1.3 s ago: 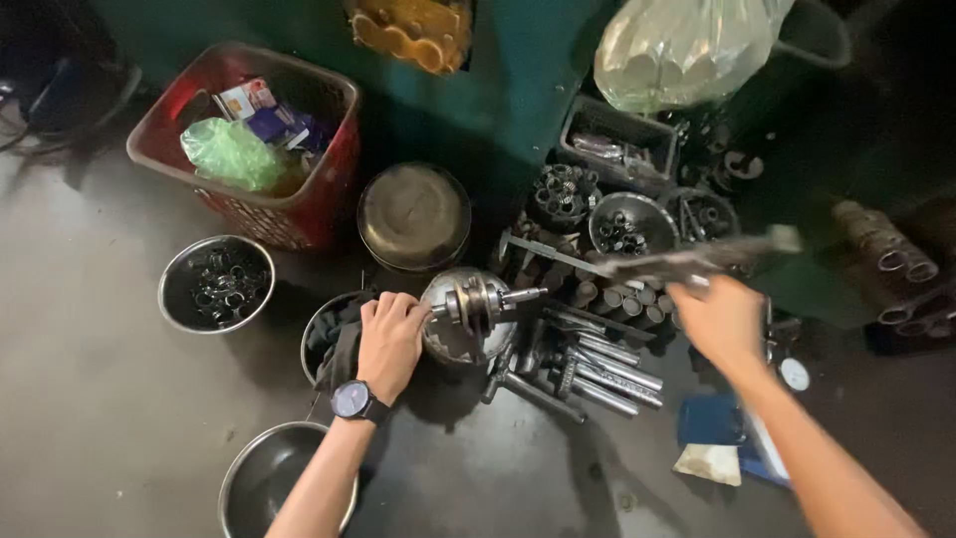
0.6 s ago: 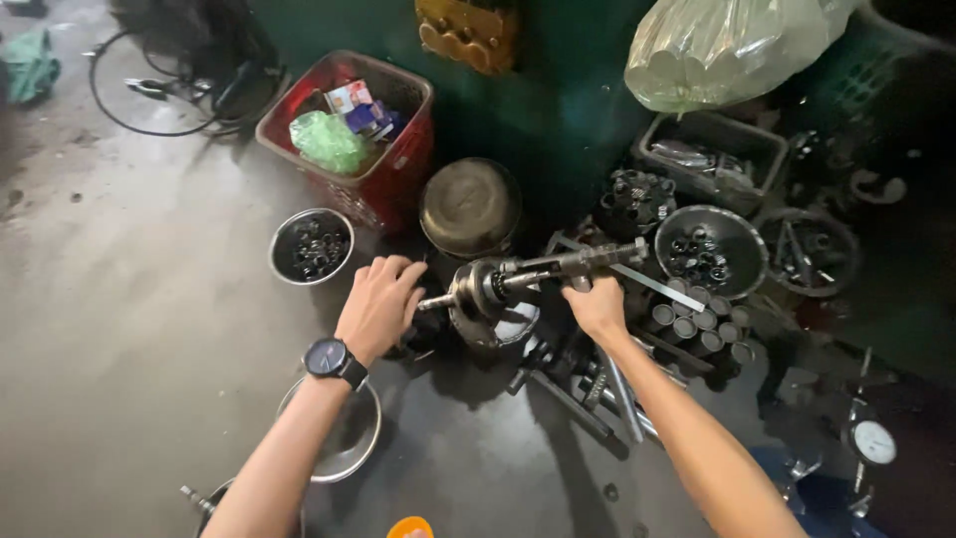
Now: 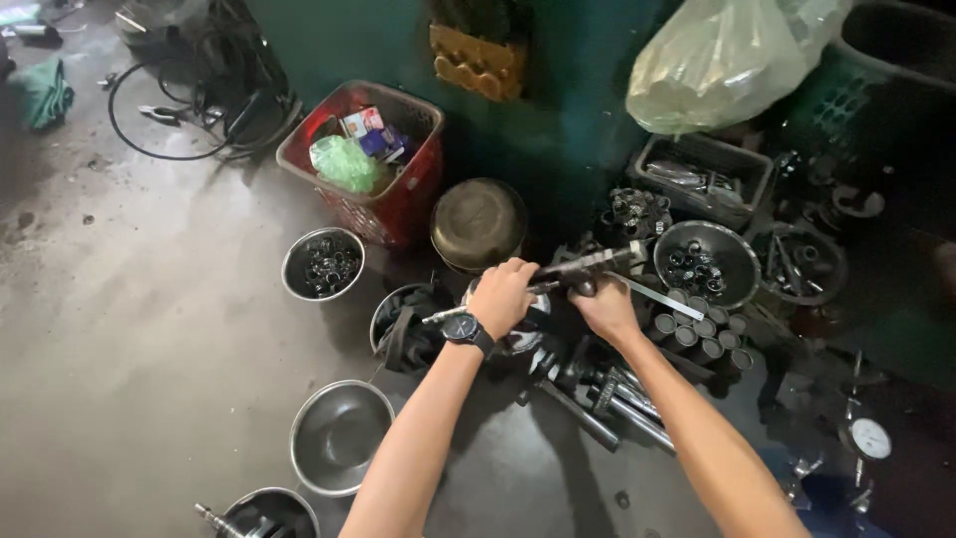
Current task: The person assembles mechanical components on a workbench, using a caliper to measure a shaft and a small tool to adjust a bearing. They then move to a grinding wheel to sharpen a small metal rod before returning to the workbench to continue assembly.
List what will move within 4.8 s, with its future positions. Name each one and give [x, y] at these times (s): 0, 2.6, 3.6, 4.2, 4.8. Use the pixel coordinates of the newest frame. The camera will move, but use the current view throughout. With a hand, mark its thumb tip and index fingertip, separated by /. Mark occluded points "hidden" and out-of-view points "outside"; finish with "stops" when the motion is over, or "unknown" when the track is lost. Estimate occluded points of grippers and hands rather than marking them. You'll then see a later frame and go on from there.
steel crankshaft: [469, 303] [505, 295] stops
dark metal puller tool with side handle: [578, 269] hidden [597, 313] stops
left hand: [535, 299]/[536, 268] [573, 317]/[575, 309] [557, 314]/[564, 304] [562, 321]/[573, 302] [561, 321]/[571, 303]

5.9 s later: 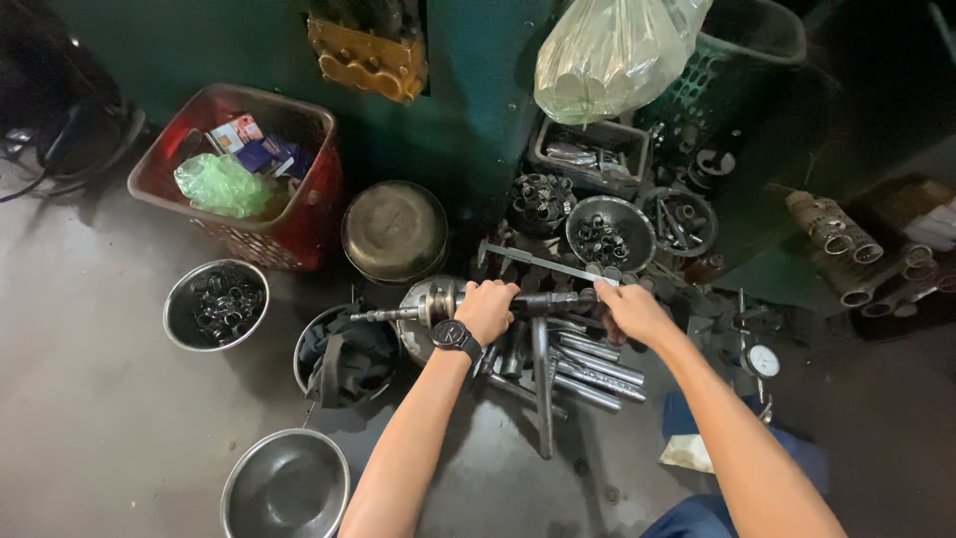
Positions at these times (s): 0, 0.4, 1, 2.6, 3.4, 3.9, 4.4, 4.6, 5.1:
dark metal puller tool with side handle: [538, 303] [537, 301] [537, 303] [519, 298] [530, 303] stops
adjustable wrench: hidden hidden hidden hidden hidden [610, 357] [606, 339] [600, 322] [598, 312]
left hand: [507, 316]/[512, 295] [508, 316]/[511, 296] [564, 309]/[552, 289] [517, 310]/[510, 284] [561, 311]/[561, 303] [562, 306]/[564, 302] stops
right hand: [598, 287]/[605, 318] [594, 296]/[600, 309] [589, 299]/[585, 292] unknown

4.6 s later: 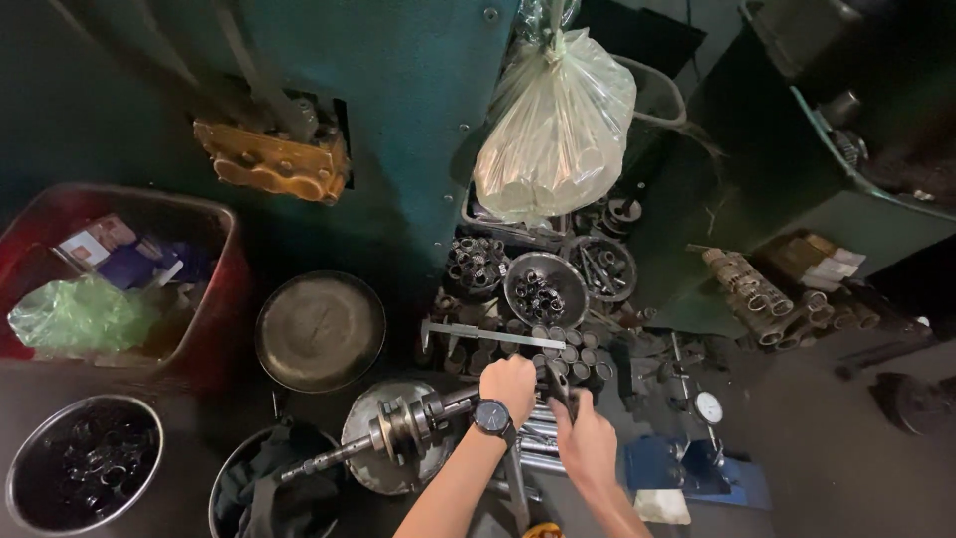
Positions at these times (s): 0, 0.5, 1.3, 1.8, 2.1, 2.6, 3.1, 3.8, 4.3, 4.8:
adjustable wrench: [565, 400] [559, 387] [561, 395] [557, 390] [556, 384] [589, 422] [587, 440] [575, 438] [552, 407] [551, 402]
right hand: [555, 404]/[570, 400] [558, 405]/[574, 400] [562, 409]/[566, 398] [550, 396]/[560, 393] [550, 396]/[562, 388] [606, 465]/[611, 510] [600, 480]/[608, 508] [568, 465]/[578, 478] [544, 424]/[556, 448] [546, 424]/[554, 449]

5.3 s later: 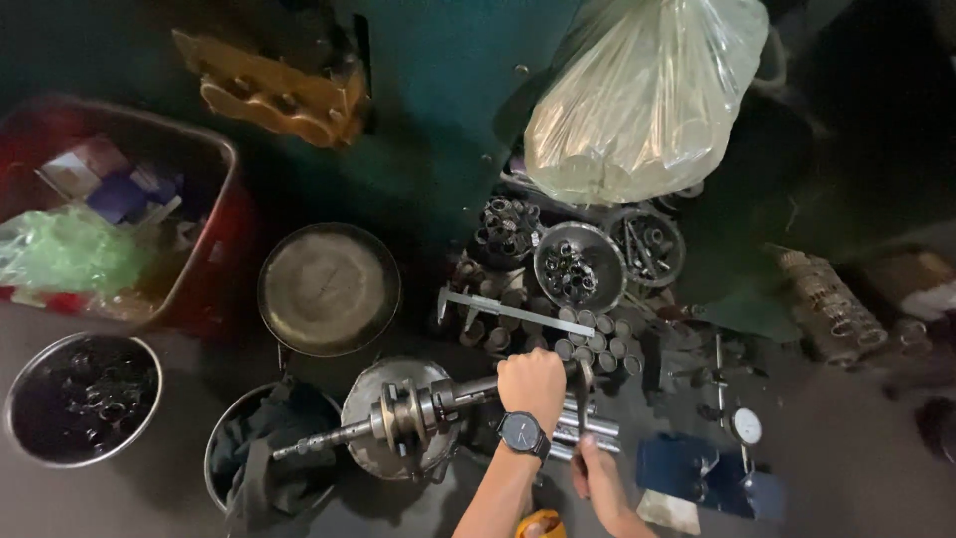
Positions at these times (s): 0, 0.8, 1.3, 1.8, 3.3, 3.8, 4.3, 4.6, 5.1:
dark metal puller tool with side handle: [503, 384] [493, 393] [497, 387] [497, 388] [508, 383] [507, 391] [510, 401] [508, 427] [519, 403]
adjustable wrench: [583, 411] [597, 429] [591, 464] [570, 413] [593, 412] [639, 461] [619, 417] [614, 356] [607, 456]
left hand: [544, 365]/[543, 375] [550, 387]/[539, 374] [550, 383]/[540, 376] [543, 378]/[538, 378] [553, 365]/[554, 375] [555, 383]/[548, 378] [566, 402]/[560, 397] [577, 450]/[566, 439] [571, 400]/[567, 398]
right hand: [592, 439]/[583, 476] [603, 487]/[601, 488] [585, 488]/[588, 493] [560, 429]/[566, 451] [602, 446]/[595, 486] [692, 520]/[678, 498] [661, 422]/[651, 382] [602, 228]/[581, 227] [590, 520]/[586, 511]

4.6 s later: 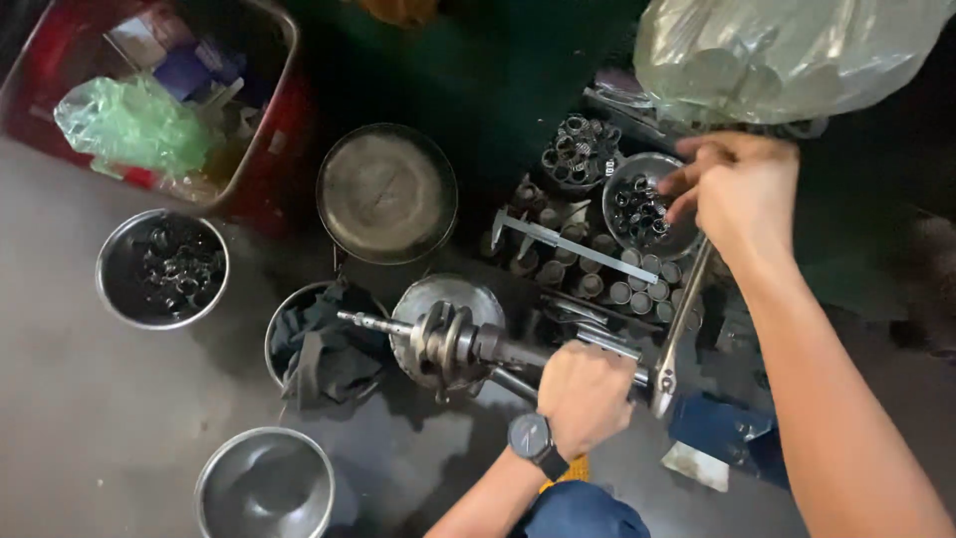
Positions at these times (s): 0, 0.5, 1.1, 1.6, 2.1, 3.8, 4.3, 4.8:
dark metal puller tool with side handle: [553, 363] [566, 341] [557, 325] [549, 355] [562, 320] [551, 315] [545, 329] [556, 348]
adjustable wrench: [684, 306] [645, 401] [689, 421] [667, 322] [662, 400] hidden [791, 506] [695, 337]
left hand: [623, 397]/[614, 384] [624, 346]/[619, 343] [612, 328]/[611, 329] [615, 394]/[613, 384] [617, 321]/[616, 325] [603, 312]/[603, 317] [604, 336]/[601, 337] [625, 370]/[612, 373]
right hand: [701, 156]/[673, 154] [619, 460]/[616, 451] [722, 477]/[730, 459] [659, 214]/[656, 210] [708, 449]/[678, 441] unknown

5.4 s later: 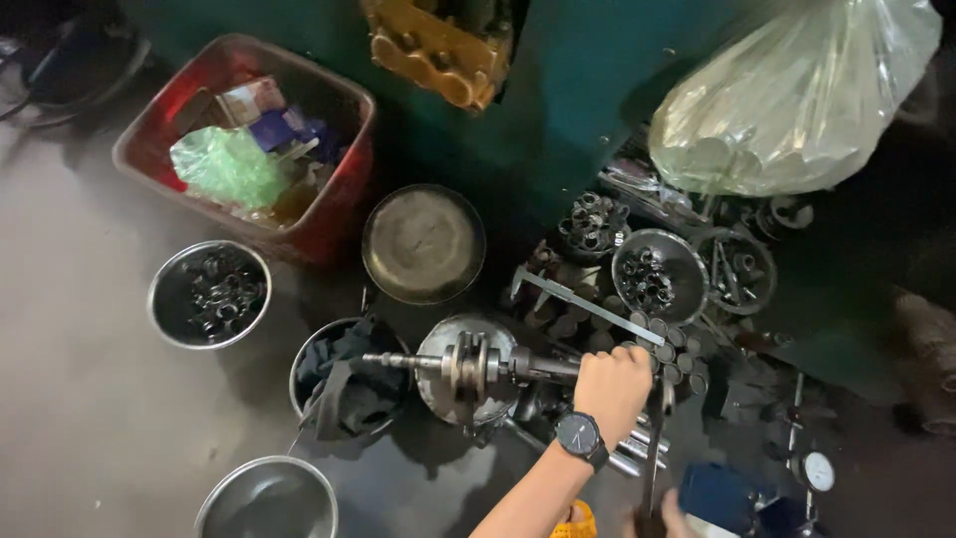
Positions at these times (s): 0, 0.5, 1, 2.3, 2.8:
adjustable wrench: [656, 456] [641, 468] [628, 479] stops
left hand: [627, 381]/[627, 362] [610, 379]/[614, 366] [607, 376]/[611, 365] [612, 372]/[612, 364] [613, 371]/[613, 365]

